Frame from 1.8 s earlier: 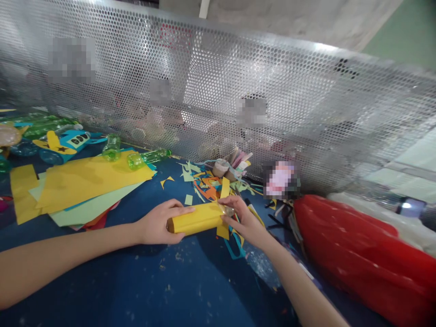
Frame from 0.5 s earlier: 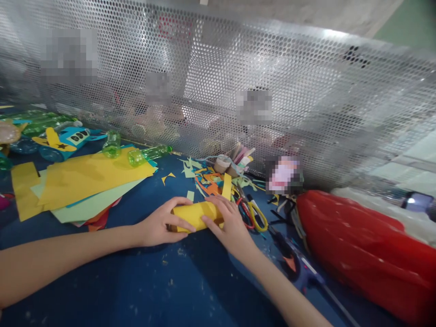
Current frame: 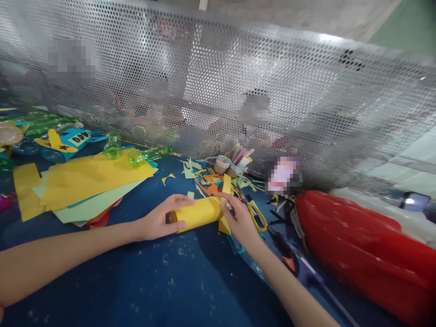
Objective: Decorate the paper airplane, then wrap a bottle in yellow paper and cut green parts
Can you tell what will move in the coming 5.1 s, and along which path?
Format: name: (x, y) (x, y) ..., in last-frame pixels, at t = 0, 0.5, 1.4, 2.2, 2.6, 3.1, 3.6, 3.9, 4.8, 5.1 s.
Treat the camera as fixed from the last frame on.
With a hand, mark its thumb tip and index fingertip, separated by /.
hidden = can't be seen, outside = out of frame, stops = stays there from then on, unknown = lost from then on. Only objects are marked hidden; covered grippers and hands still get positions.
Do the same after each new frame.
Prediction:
clear bottle wrapped in yellow paper: (198, 213) (196, 198) (204, 202) (207, 206) (209, 207) (211, 210) (208, 206) (208, 208) (204, 200) (201, 196)
left hand: (185, 222)/(195, 206) (179, 202)/(176, 194) (187, 239)/(199, 237) (190, 240)/(191, 207) (190, 244)/(200, 218) (191, 241)/(199, 209) (188, 224)/(193, 200) (190, 234)/(193, 200) (186, 208)/(187, 194) (183, 202)/(184, 184)
right hand: (222, 203)/(215, 196) (218, 202)/(210, 218) (205, 218)/(207, 200) (203, 223)/(203, 205) (205, 226)/(202, 208) (210, 217)/(204, 207) (210, 215)/(204, 203) (206, 216)/(205, 203) (205, 217)/(205, 211) (203, 219)/(200, 222)

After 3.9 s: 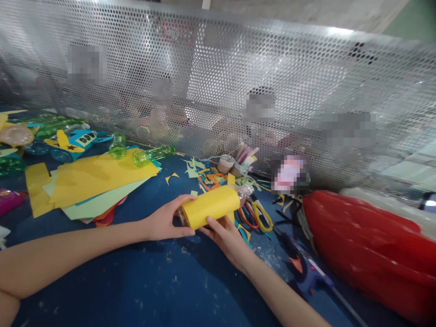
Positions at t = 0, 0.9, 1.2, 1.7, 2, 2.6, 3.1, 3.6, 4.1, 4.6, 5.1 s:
clear bottle wrapped in yellow paper: (211, 206) (207, 198) (204, 194) (203, 192) (204, 192) (203, 195) (200, 203) stops
blue hot glue gun: (306, 265) (306, 265) (306, 265) (307, 264) (312, 264) (291, 228) (228, 220) (220, 223) (220, 224) (225, 221) (223, 224)
left hand: (194, 232)/(196, 199) (189, 207)/(191, 192) (186, 201)/(187, 183) (185, 199)/(186, 181) (185, 199)/(187, 184) (189, 206)/(190, 185) (192, 216)/(194, 194) (192, 216)/(194, 194) (193, 221)/(197, 199) stops
right hand: (209, 215)/(209, 202) (208, 216)/(208, 210) (207, 217)/(204, 220) (296, 280)/(300, 280) (308, 272)/(311, 287) (265, 233)/(268, 234) (217, 223)/(215, 239) (213, 227)/(215, 247) (211, 228)/(216, 251) (216, 225)/(226, 252) (213, 227)/(224, 257)

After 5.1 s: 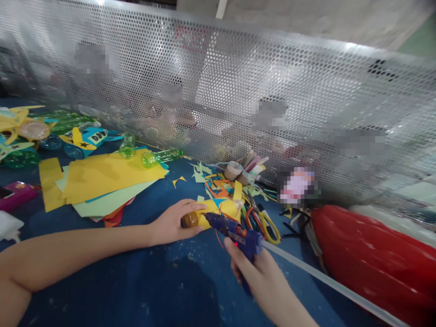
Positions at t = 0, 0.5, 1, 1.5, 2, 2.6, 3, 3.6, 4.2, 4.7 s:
clear bottle wrapped in yellow paper: (208, 212) (209, 213) (210, 213) (214, 211) (214, 212) (216, 214) stops
blue hot glue gun: (240, 236) (247, 232) (265, 231) (357, 275) (329, 288) (339, 296) stops
left hand: (201, 229)/(207, 207) (201, 229)/(207, 208) (201, 227)/(205, 206) (200, 226)/(205, 207) (200, 227)/(206, 207) (199, 231)/(207, 209) (200, 238)/(205, 222) (201, 237)/(201, 230) (201, 237)/(203, 221) (201, 237)/(204, 218)
right hand: (224, 237)/(234, 268) (230, 232)/(239, 259) (247, 227)/(252, 254) (326, 259)/(322, 256) (319, 275)/(311, 282) (239, 216)/(236, 210) (226, 236)/(208, 224) (233, 227)/(226, 216) (229, 230)/(221, 217) (231, 228)/(227, 213)

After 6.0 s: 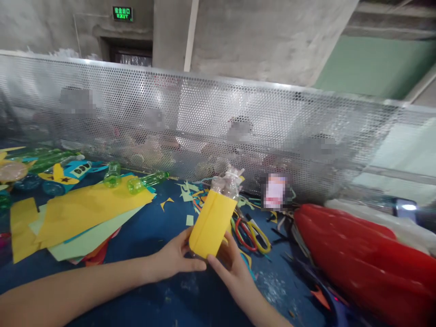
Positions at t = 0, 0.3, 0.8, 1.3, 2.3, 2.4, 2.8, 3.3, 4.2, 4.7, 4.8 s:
clear bottle wrapped in yellow paper: (215, 219) (201, 223) (190, 203) (181, 202) stops
narrow yellow paper strip: (223, 210) (223, 210) (223, 210) (224, 220) (183, 228) (209, 223) (218, 211) (222, 212) (214, 220) stops
light green paper sheet: (89, 242) (89, 242) (89, 242) (89, 242) (89, 242) (89, 242) (89, 242) (89, 242) (89, 242) (80, 242) (79, 238)
left hand: (204, 266)/(205, 226) (201, 249)/(200, 224) (189, 220)/(182, 202) (172, 206)/(170, 187) (191, 224)/(195, 221) (189, 214)/(194, 213) (166, 191)/(168, 193) (117, 216)/(121, 204) unknown
right hand: (211, 253)/(218, 228) (208, 254)/(214, 229) (208, 259)/(203, 241) (224, 246)/(219, 234) (206, 265)/(194, 251) (215, 249)/(211, 229) (219, 244)/(217, 228) (217, 247)/(214, 229) (204, 253)/(199, 244) (192, 264)/(184, 259) (192, 264)/(183, 260)

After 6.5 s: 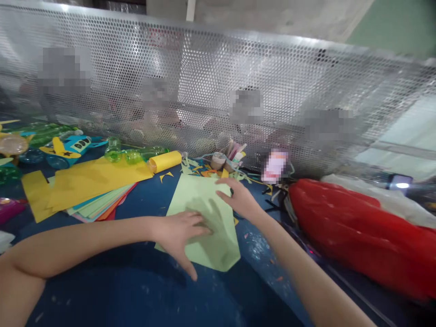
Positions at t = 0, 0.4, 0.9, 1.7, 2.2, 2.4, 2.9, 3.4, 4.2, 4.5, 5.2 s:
light green paper sheet: (201, 216) (198, 208) (198, 203) (184, 212) (194, 209) (192, 200) (203, 199) (204, 200) (203, 196) stops
left hand: (195, 281)/(215, 232) (201, 258)/(207, 222) (195, 256)/(206, 220) (184, 169)/(181, 181) (184, 155)/(185, 162) (185, 146)/(187, 153) (181, 168)/(181, 162) (185, 226)/(188, 224) (181, 214)/(185, 202) stops
right hand: (219, 191)/(215, 184) (233, 253)/(224, 242) (235, 229)/(239, 232) (258, 200)/(236, 202) (231, 220)/(234, 202) (230, 222)/(231, 223) (230, 220)/(228, 220) (229, 229)/(227, 225) (223, 220)/(233, 217) (223, 220)/(233, 218) (223, 221)/(231, 222)

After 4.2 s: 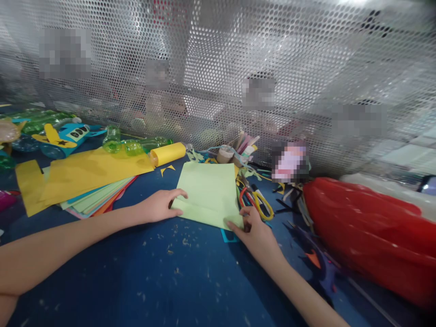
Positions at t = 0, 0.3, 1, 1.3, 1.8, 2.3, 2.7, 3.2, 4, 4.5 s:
left hand: (182, 212)/(187, 199) (182, 212)/(188, 202) (182, 211)/(186, 199) (181, 210)/(197, 205) (184, 215)/(198, 221) (183, 218)/(198, 223) (185, 229)/(200, 223) stops
right hand: (229, 221)/(240, 217) (229, 220)/(240, 219) (228, 221)/(238, 223) (228, 221)/(237, 226) (228, 221)/(236, 226) (232, 220)/(234, 223) (218, 243)/(206, 224) (216, 242)/(204, 223) (240, 228)/(244, 242) (224, 237)/(214, 226)

